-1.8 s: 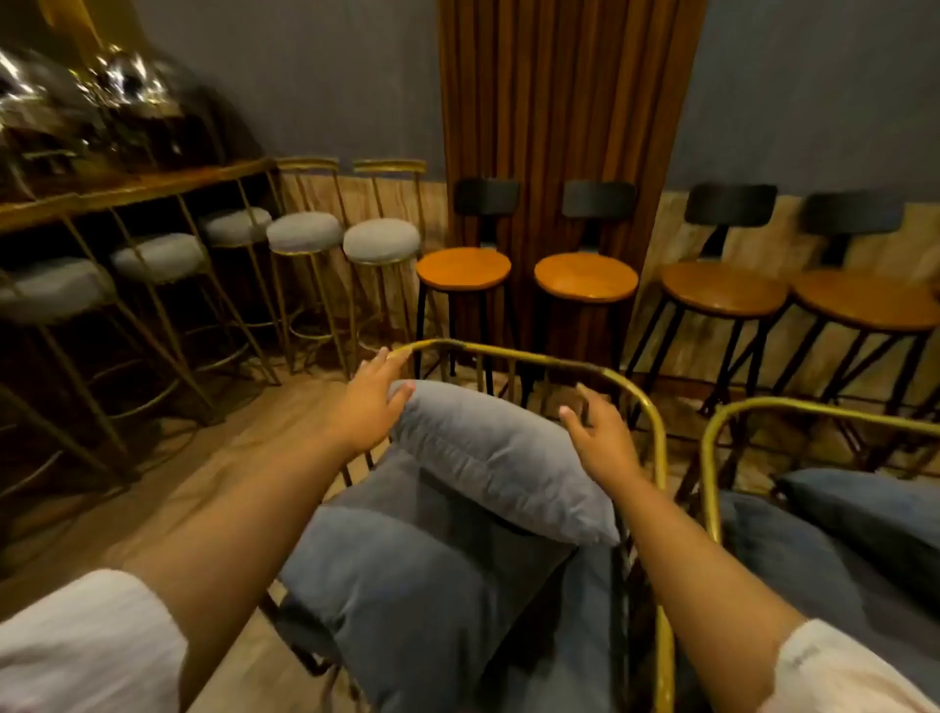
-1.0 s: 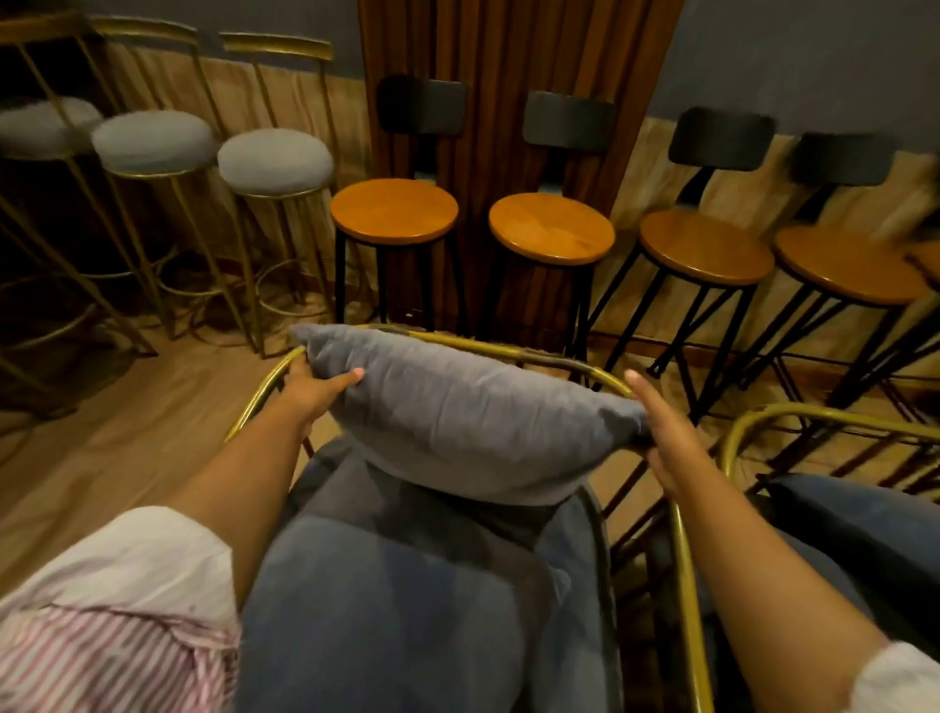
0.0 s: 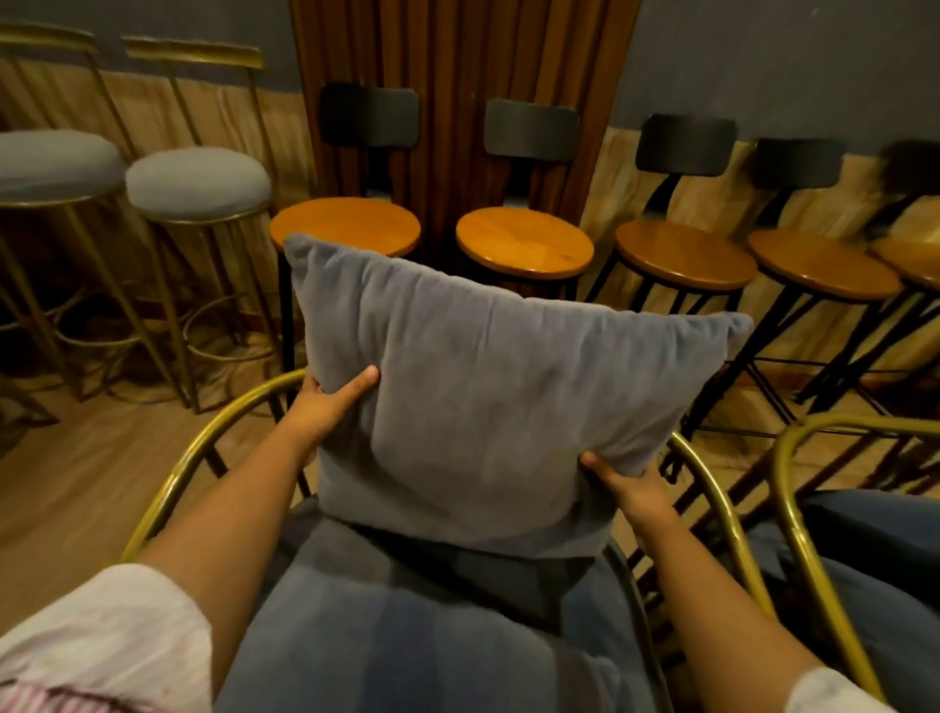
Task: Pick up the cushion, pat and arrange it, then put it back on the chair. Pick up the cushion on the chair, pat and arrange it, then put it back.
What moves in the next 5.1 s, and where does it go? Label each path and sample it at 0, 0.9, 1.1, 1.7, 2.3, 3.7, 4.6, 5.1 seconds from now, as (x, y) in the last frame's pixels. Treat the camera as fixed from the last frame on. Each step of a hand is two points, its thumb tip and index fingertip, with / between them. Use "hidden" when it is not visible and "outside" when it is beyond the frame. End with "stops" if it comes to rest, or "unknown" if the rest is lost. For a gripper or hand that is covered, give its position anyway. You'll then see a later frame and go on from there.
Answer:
gray square cushion: (485, 400) hidden hidden hidden outside hidden hidden hidden
gray square cushion: (419, 639) (419, 639) (419, 639) (419, 639) (419, 639) (419, 639) outside outside
left hand: (374, 365)/(325, 355) outside/(721, 277) outside outside outside outside outside outside

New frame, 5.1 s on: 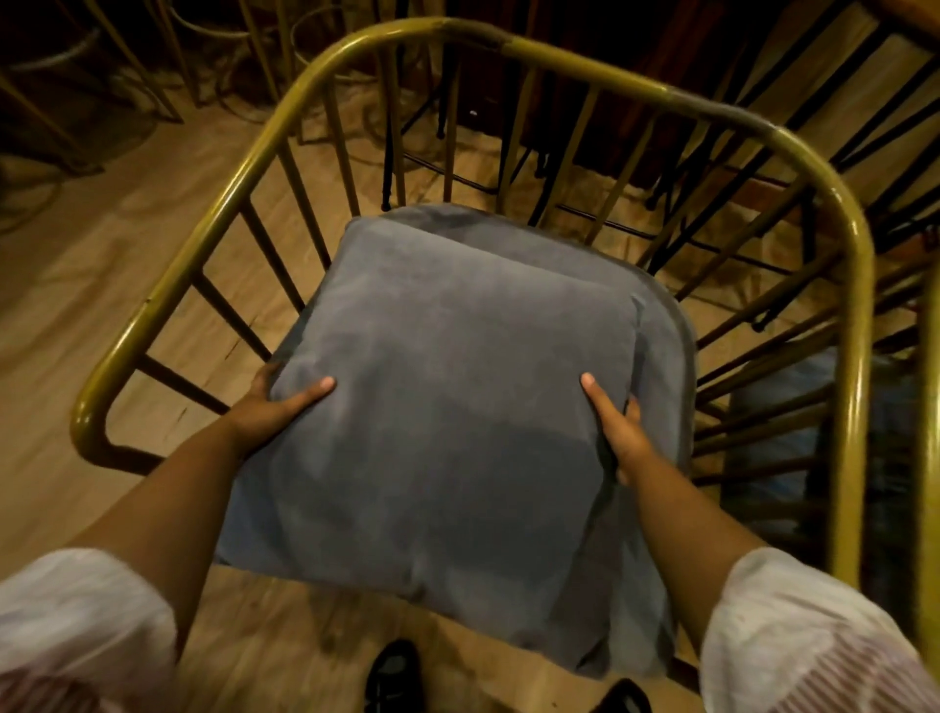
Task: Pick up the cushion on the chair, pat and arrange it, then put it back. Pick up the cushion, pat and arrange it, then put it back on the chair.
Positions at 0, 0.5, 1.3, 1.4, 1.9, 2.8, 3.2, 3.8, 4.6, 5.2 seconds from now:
gray square cushion: hidden hidden hidden hidden hidden outside hidden outside outside (602, 146)
gray square cushion: (448, 419) (490, 448) (511, 388) stops
left hand: (334, 370)/(285, 357) (389, 399)/(330, 371) (651, 317)/(604, 301) (865, 291)/(781, 282) outside outside outside unknown
right hand: (585, 377)/(619, 384) (637, 411)/(674, 406) (869, 377)/(834, 385) outside outside outside unknown

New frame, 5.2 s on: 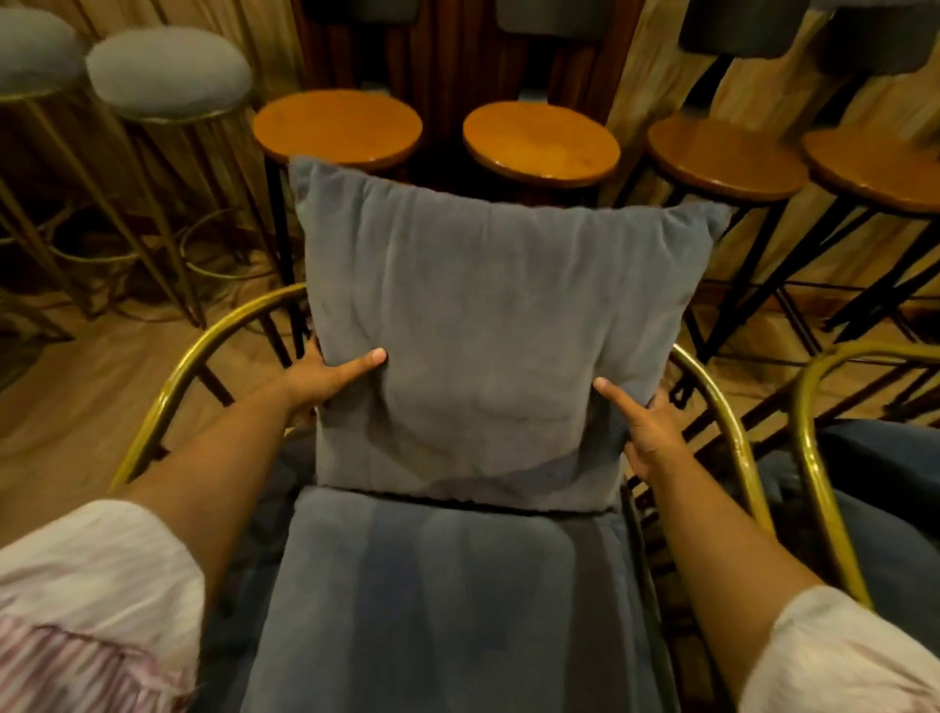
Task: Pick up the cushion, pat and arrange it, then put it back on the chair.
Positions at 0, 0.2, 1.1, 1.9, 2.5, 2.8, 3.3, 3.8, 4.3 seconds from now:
gray square cushion: (485, 345) (486, 357) (475, 310) stops
gray square cushion with zipper: (889, 463) (889, 463) (889, 463) (889, 463) (889, 463) (920, 565) (887, 582) (911, 584) outside
left hand: (382, 352)/(329, 330) (381, 366)/(322, 343) (596, 522)/(554, 441) outside outside outside outside outside outside
right hand: (591, 379)/(621, 360) (592, 385)/(620, 378) (774, 559)/(808, 483) outside outside outside outside outside outside

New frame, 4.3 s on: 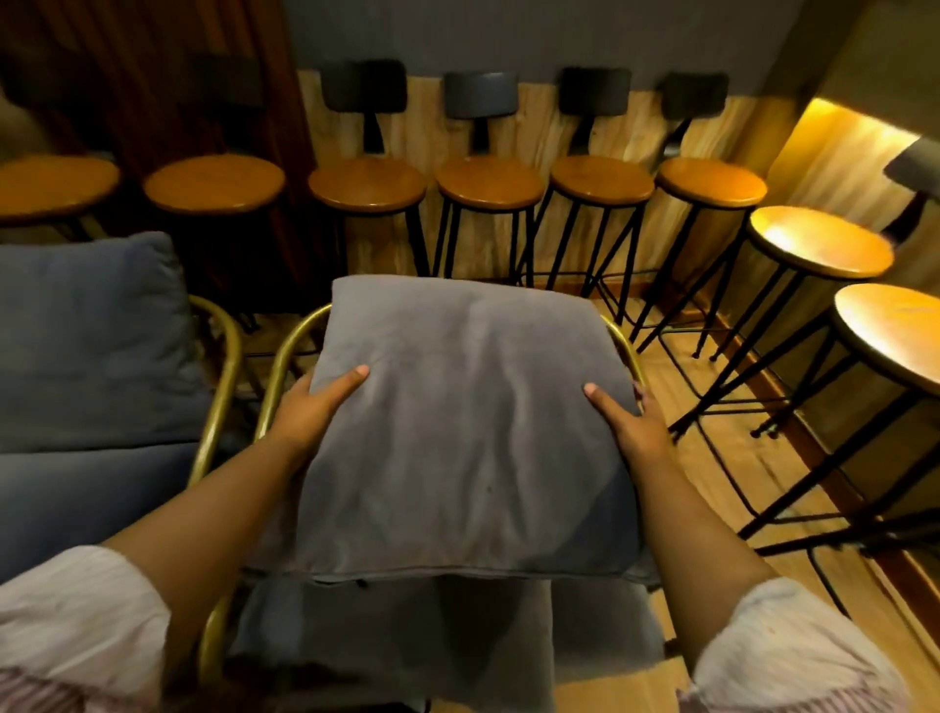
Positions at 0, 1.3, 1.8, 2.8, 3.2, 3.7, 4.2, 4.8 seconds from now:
gray square cushion with zipper: (470, 434) outside outside (45, 523) stops
gray square cushion: (411, 635) (411, 635) (411, 635) (407, 532) (416, 525) (445, 532) (441, 539) (462, 592)
left hand: (367, 364)/(346, 361) outside outside (337, 505)/(311, 496) (348, 495)/(322, 477) (372, 533)/(336, 507) (373, 547)/(336, 528) (78, 513)/(78, 496)
right hand: (586, 385)/(624, 378) outside/(72, 465) (60, 496)/(93, 481) (497, 519)/(544, 514) (509, 491)/(546, 479) (534, 506)/(565, 485) (530, 511)/(557, 498) (233, 507)/(250, 493)

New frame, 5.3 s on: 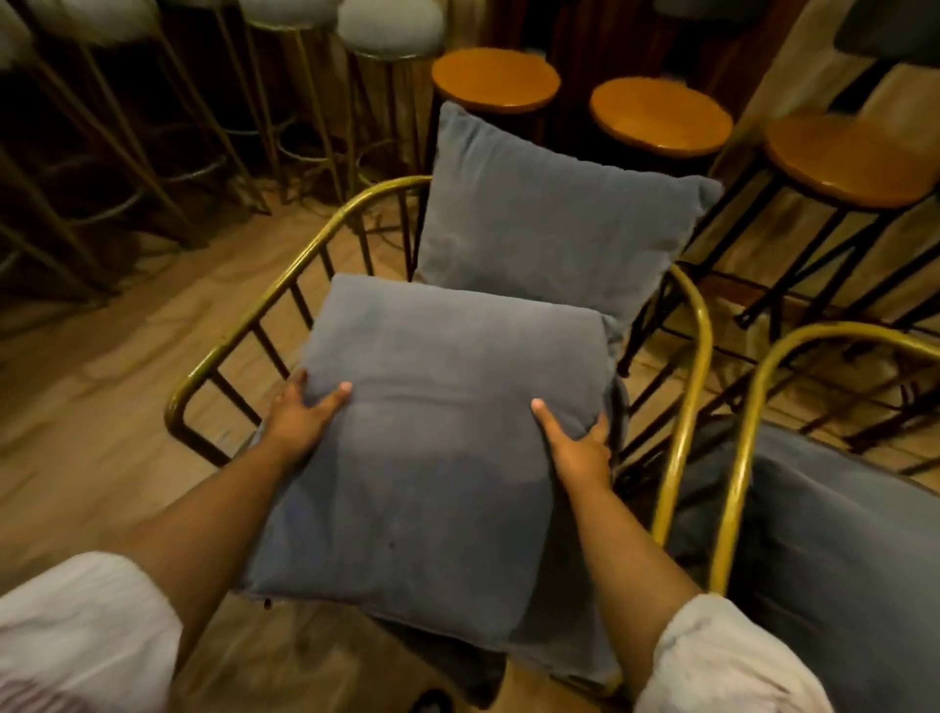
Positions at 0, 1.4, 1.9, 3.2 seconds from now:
gray square cushion with zipper: (441, 448) outside outside outside
left hand: (354, 378)/(306, 370) outside/(906, 489) outside outside/(864, 372)
right hand: (535, 401)/(598, 408) outside outside outside

